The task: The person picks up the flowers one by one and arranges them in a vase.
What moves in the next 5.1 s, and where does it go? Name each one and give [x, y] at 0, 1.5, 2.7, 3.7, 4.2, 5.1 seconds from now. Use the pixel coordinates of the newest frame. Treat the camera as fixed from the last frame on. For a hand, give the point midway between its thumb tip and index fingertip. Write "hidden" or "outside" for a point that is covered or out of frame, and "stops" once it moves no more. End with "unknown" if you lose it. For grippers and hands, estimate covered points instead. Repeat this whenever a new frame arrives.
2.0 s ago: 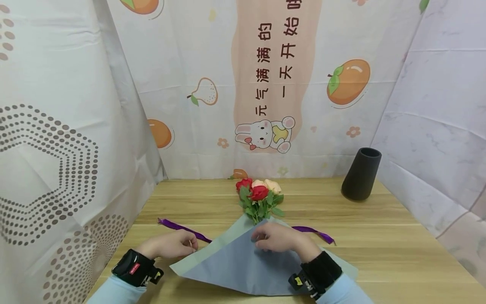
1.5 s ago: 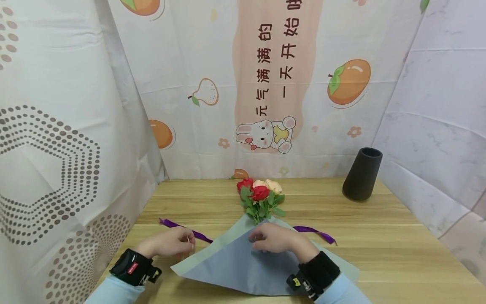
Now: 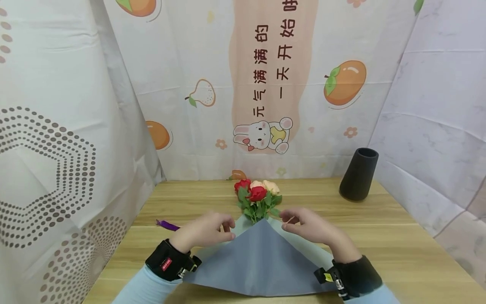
left hand: [238, 236] [236, 253] [234, 252] [233, 248] stops
right hand: [285, 224] [291, 247] [294, 247] [295, 244] [297, 243] [301, 240]

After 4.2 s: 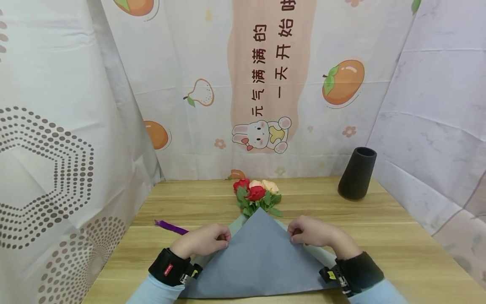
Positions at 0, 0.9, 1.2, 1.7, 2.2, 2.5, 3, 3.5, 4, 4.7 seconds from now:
green and blue-grey wrapping paper: [257, 264] [259, 266] [259, 267] [259, 267] [261, 269] [261, 270] [261, 271] stops
left hand: [232, 246] [231, 246] [231, 248] [233, 251] [231, 255] [230, 264] [232, 277] [233, 283] stops
right hand: [296, 242] [300, 239] [302, 241] [301, 242] [302, 246] [303, 252] [300, 266] [299, 272] stops

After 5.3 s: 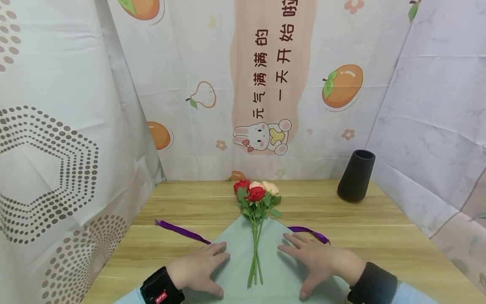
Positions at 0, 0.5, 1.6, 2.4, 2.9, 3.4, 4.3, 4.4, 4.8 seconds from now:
green and blue-grey wrapping paper: [262, 274] [262, 273] [263, 266] [264, 258] [264, 254] [264, 252] stops
bunch of red and peach roses: [257, 211] [256, 211] [258, 206] [259, 200] stops
purple ribbon: [192, 235] [191, 233] [193, 231] [193, 227] [193, 224] [193, 222] stops
left hand: [231, 278] [236, 283] [239, 270] [241, 256] [241, 250] [242, 244] [243, 240] stops
right hand: [292, 272] [288, 277] [289, 267] [288, 255] [286, 249] [286, 244] unknown

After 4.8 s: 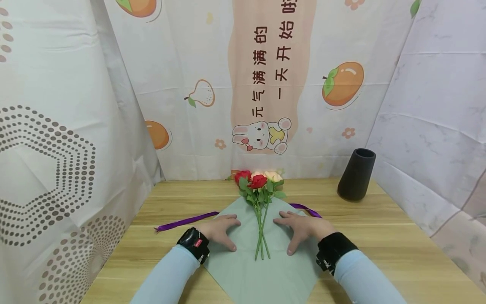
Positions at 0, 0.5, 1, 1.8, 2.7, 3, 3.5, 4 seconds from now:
left hand: [242, 239] [239, 229] [244, 216] [252, 210] [263, 211] [266, 211] [275, 213] [283, 213]
right hand: [285, 238] [285, 227] [283, 211] [306, 189] [345, 178] [356, 176] [370, 172] [371, 168]

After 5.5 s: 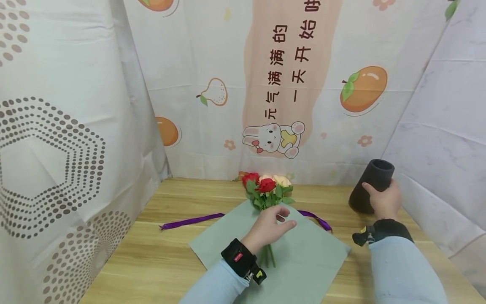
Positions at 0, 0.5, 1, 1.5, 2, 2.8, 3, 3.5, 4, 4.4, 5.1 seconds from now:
black vase: [371, 186] [366, 185] [356, 181] [346, 186] [338, 200] [333, 211] [332, 212] stops
left hand: [299, 220] [297, 219] [291, 219] [288, 223] [284, 230] [283, 236] [284, 236] [286, 237] [285, 237] [281, 232] [274, 221]
right hand: [385, 181] [380, 179] [369, 175] [358, 179] [350, 194] [345, 204] [345, 205] [347, 208] [347, 210] [348, 210] [352, 206]

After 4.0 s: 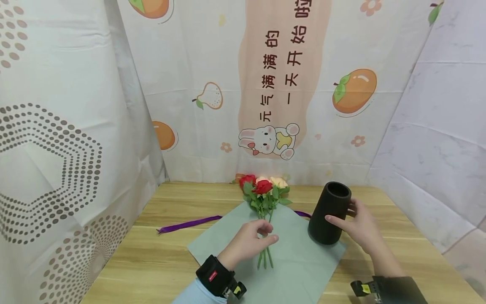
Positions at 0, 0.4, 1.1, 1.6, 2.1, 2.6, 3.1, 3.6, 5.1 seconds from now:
left hand: [282, 236] [278, 232] [270, 221] [274, 215] [277, 214] [278, 217] [277, 223] [278, 226] [275, 223]

